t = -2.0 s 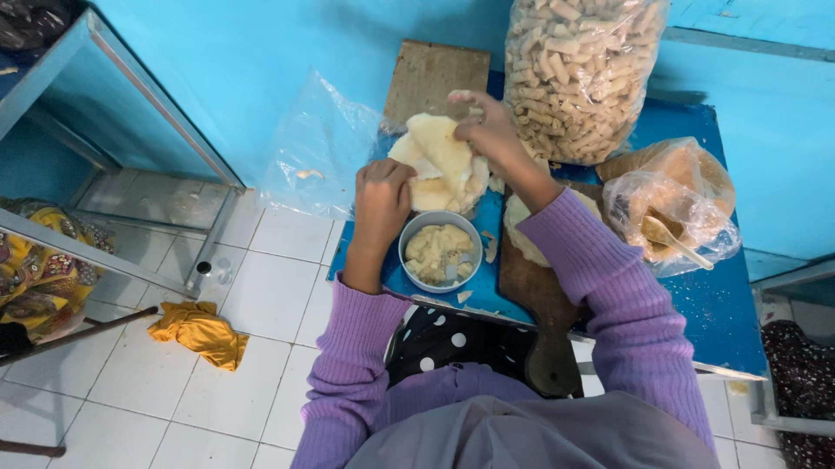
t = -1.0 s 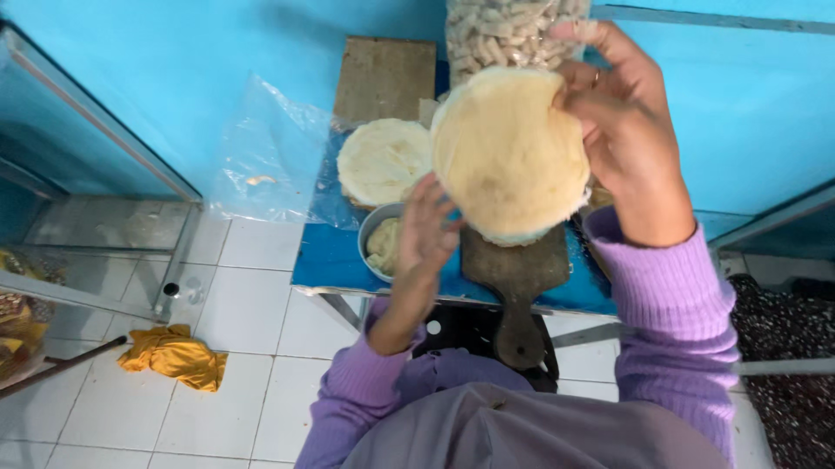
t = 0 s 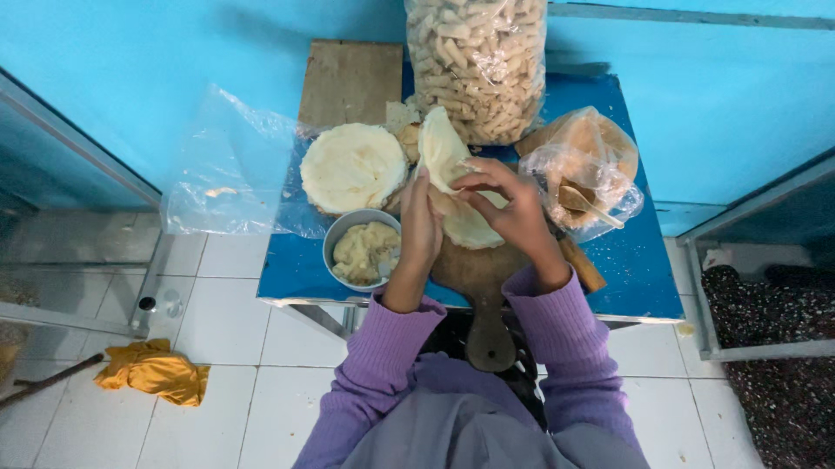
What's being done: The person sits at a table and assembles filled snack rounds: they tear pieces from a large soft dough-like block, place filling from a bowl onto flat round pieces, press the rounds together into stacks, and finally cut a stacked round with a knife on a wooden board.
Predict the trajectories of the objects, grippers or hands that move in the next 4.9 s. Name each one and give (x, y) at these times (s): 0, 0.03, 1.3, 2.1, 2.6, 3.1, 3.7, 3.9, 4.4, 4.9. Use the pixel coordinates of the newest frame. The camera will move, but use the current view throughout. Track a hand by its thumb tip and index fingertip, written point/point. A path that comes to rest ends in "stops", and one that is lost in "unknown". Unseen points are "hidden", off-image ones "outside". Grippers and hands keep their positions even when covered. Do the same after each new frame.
bunch of thin round pastry wrappers: (444, 159) (444, 159) (451, 172) (434, 170) (343, 208) (335, 233) (345, 243) (349, 244) (393, 248) (459, 255)
thin round pastry wrapper: hidden hidden hidden (480, 171) (515, 178) (476, 207) (470, 205) (471, 205) stops
left hand: (420, 175)/(438, 164) (420, 175)/(438, 165) (444, 182)/(445, 167) (408, 183)/(388, 169) (310, 235)/(288, 206) (301, 256)/(277, 224) (310, 262)/(287, 227) (315, 265)/(294, 231) (365, 258)/(351, 228) (430, 257)/(446, 241)
right hand: (463, 199)/(464, 162) (464, 198)/(466, 160) (481, 174)/(497, 136) (505, 172)/(502, 139) (538, 163)/(551, 123) (479, 230)/(463, 199) (491, 205)/(475, 168) (496, 230)/(476, 195) (493, 238)/(479, 204) (451, 291)/(469, 255)

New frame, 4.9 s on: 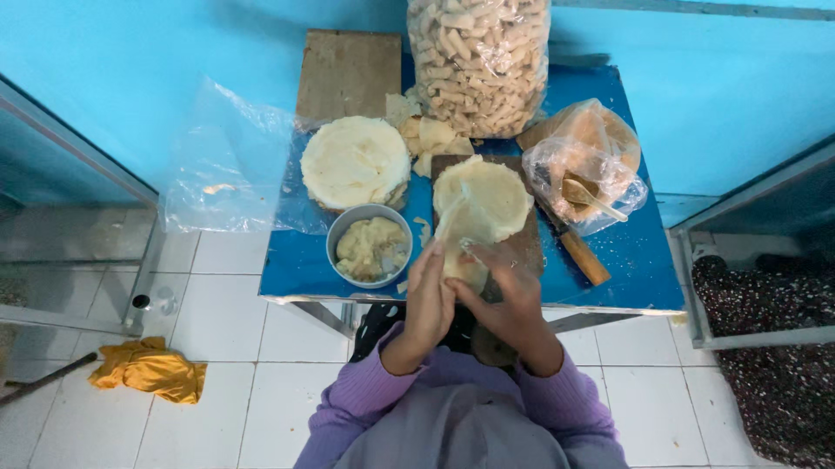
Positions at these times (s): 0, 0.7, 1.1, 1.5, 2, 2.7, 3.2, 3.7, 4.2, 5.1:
bunch of thin round pastry wrappers: (462, 248) (470, 249) (483, 252) (428, 263) (361, 271) (378, 269) (403, 273) (443, 258) (446, 258) (473, 260)
thin round pastry wrapper: hidden (496, 253) (496, 252) (521, 265) (523, 140) (478, 196) stops
left hand: (432, 249)/(448, 233) (473, 253)/(475, 255) (474, 262)/(477, 251) (399, 257)/(410, 244) (327, 272)/(332, 248) (347, 270)/(356, 254) (378, 269)/(390, 255) (412, 275)/(433, 256) (430, 276)/(444, 258) (461, 296)/(461, 297)
right hand: (454, 285)/(473, 248) (513, 254)/(521, 224) (482, 273)/(517, 223) (567, 253)/(585, 215) (533, 162)/(559, 118) (493, 233)/(455, 206) (509, 225)/(492, 194) (470, 298)/(492, 268) (460, 299)/(471, 260) (473, 299)/(509, 254)

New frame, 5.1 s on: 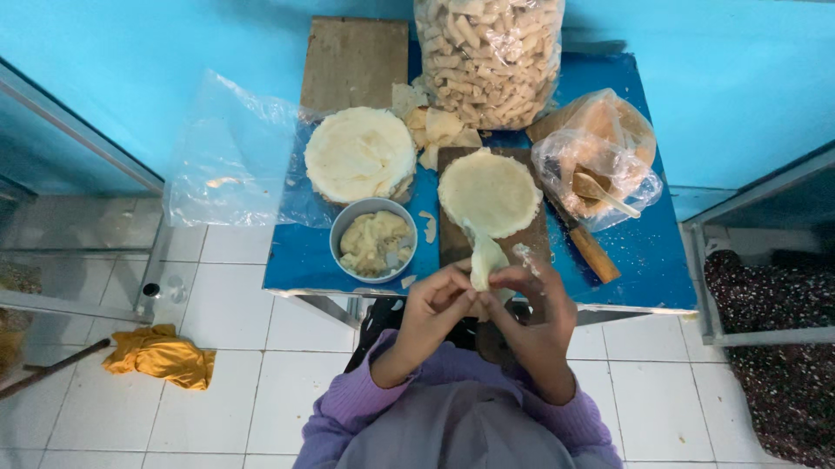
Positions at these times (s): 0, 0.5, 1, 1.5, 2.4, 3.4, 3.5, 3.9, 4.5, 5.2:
bunch of thin round pastry wrappers: (484, 258) (486, 268) (486, 265) (478, 264) (508, 280) (491, 292) (489, 291) (488, 290) (486, 290) (480, 294)
left hand: (470, 295)/(471, 296) (471, 291)/(470, 288) (466, 285)/(470, 285) (462, 298)/(465, 300) (527, 298)/(522, 286) (511, 320)/(483, 292) (492, 295)/(482, 291) (485, 296)/(483, 289) (476, 294)/(467, 271) (475, 287)/(471, 275)
right hand: (483, 298)/(521, 253) (497, 291)/(523, 249) (478, 299)/(510, 252) (469, 310)/(511, 263) (533, 302)/(578, 272) (506, 294)/(542, 251) (507, 293)/(543, 251) (498, 294)/(530, 237) (503, 290)/(530, 260) (505, 281)/(531, 238)

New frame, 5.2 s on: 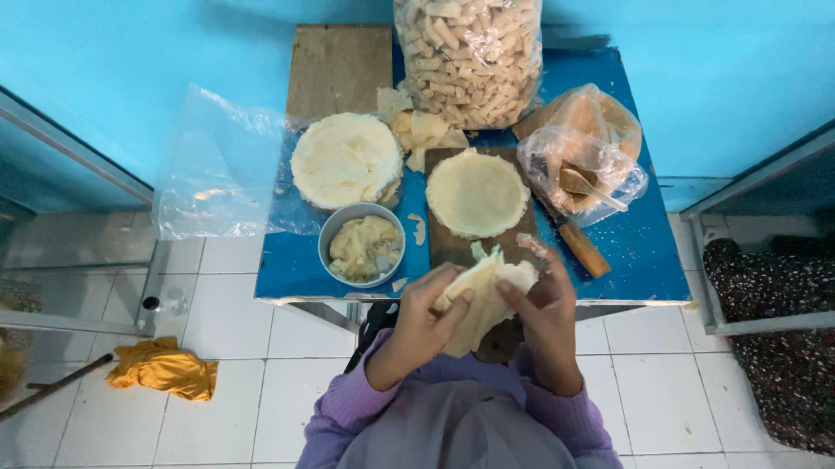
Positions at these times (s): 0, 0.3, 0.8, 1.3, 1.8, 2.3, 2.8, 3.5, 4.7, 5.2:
bunch of thin round pastry wrappers: (475, 300) (439, 286) (331, 294) (311, 297) (335, 294) (467, 279) (469, 285) (453, 291) (294, 301) (301, 297)
thin round pastry wrapper: (509, 284) (506, 273) (553, 293) (482, 146) (473, 192) (473, 191) (473, 191) (473, 191) (473, 191) hidden
thin round pastry wrapper: hidden hidden hidden hidden hidden hidden hidden (492, 278) (540, 198) (478, 186)
left hand: (469, 292)/(465, 280) (408, 270)/(416, 250) (274, 298)/(281, 262) (264, 305)/(266, 270) (301, 293)/(297, 267) (448, 284)/(461, 255) (464, 289)/(459, 281) (424, 283)/(422, 282) (242, 317)/(244, 277) (254, 309)/(255, 280)
right hand: (500, 285)/(525, 242) (529, 275)/(547, 239) (582, 262)/(612, 232) (496, 185)/(479, 149) (498, 232)/(477, 199) (465, 312)/(493, 274) (491, 292)/(510, 257) (498, 275)/(520, 234) (575, 159)/(597, 120) (489, 219)/(471, 202)

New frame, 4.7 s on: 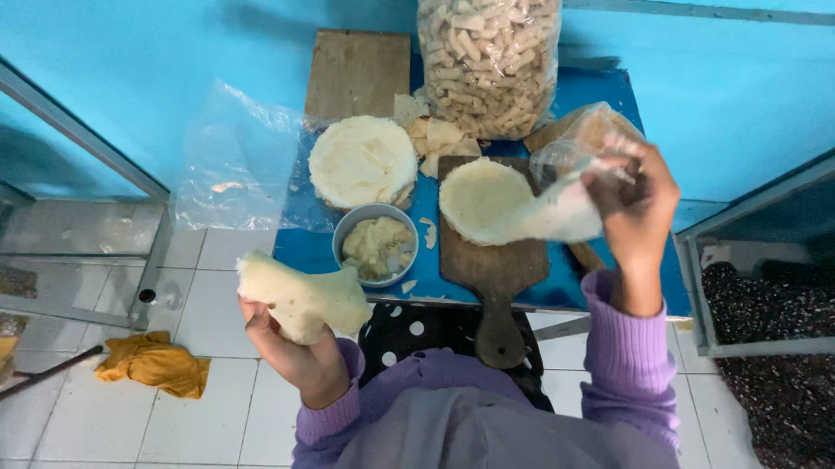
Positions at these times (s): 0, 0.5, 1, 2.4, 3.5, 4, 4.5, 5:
bunch of thin round pastry wrappers: (305, 297) (312, 294) (320, 294) (323, 293) (332, 293) (349, 296) (402, 293) (443, 271)
thin round pastry wrapper: (555, 211) (492, 196) (483, 203) stops
left hand: (254, 310)/(259, 270) (266, 303)/(268, 274) (276, 303)/(278, 277) (279, 299)/(285, 282) (294, 298)/(296, 283) (310, 299)/(313, 284) (368, 292)/(372, 279) (438, 273)/(441, 269)
right hand: (590, 175)/(615, 139) (500, 229)/(483, 211) (490, 185)/(473, 161) (509, 225)/(493, 203) (491, 189)/(479, 170) (502, 160)/(493, 130) (512, 235)/(502, 208) (483, 305)/(509, 269)

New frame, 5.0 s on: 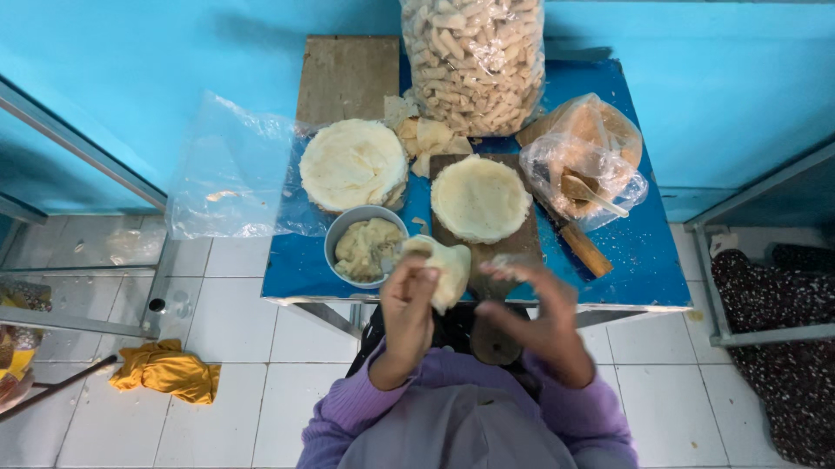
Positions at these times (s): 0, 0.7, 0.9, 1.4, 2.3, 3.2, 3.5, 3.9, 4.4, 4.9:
bunch of thin round pastry wrappers: (438, 270) (465, 283) (454, 285) (378, 294) (377, 298) (465, 277) (466, 277) (481, 280) (476, 288) (471, 305)
thin round pastry wrapper: hidden (493, 286) (489, 279) (530, 223) (478, 198) stops
left hand: (434, 271)/(437, 267) (460, 275)/(463, 273) (443, 274)/(446, 269) (344, 285)/(347, 271) (347, 293)/(348, 279) (470, 288)/(470, 279) (475, 293)/(476, 289) (462, 282)/(464, 281) (447, 283)/(440, 280) (461, 294)/(461, 273)
right hand: (478, 302)/(501, 265) (500, 276)/(507, 247) (476, 291)/(497, 242) (551, 178)/(557, 139) (489, 229)/(484, 203) (476, 304)/(507, 267) (479, 306)/(513, 266) (512, 282)/(533, 251) (522, 284)/(540, 260) (485, 293)/(515, 248)

